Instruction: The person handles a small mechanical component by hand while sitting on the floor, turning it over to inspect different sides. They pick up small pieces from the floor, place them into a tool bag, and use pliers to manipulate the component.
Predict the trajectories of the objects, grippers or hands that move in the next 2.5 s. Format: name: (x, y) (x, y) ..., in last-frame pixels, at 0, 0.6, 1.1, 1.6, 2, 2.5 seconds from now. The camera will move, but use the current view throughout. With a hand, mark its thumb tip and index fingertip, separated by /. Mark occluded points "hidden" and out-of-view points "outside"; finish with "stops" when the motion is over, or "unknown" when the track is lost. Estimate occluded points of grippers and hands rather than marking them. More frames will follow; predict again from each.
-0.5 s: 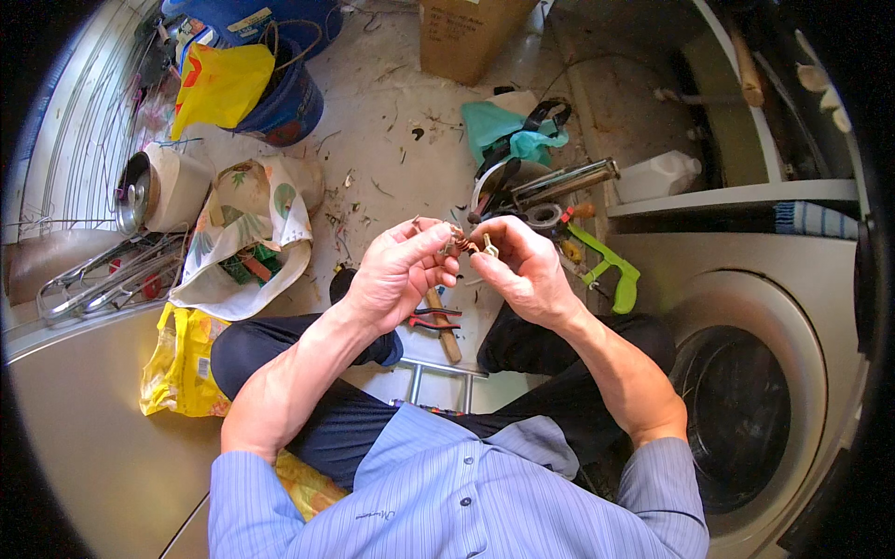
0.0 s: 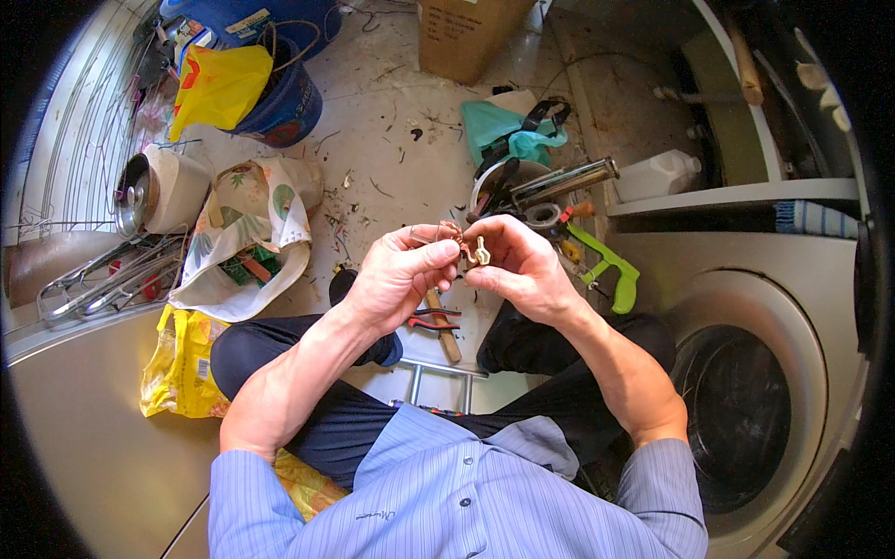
small copper and brass mechanical component: (463, 249) (439, 246) (438, 227) (392, 214) (384, 207) (385, 202)
left hand: (445, 243)/(455, 236) (413, 213)/(451, 228) (409, 213)/(430, 228) (364, 202)/(399, 210) (362, 203)/(400, 203) (364, 198)/(404, 198)
right hand: (472, 270)/(466, 239) (472, 247)/(465, 237) (482, 213)/(469, 218) (431, 323)/(428, 314) (423, 330)/(428, 326) (420, 332)/(428, 327)

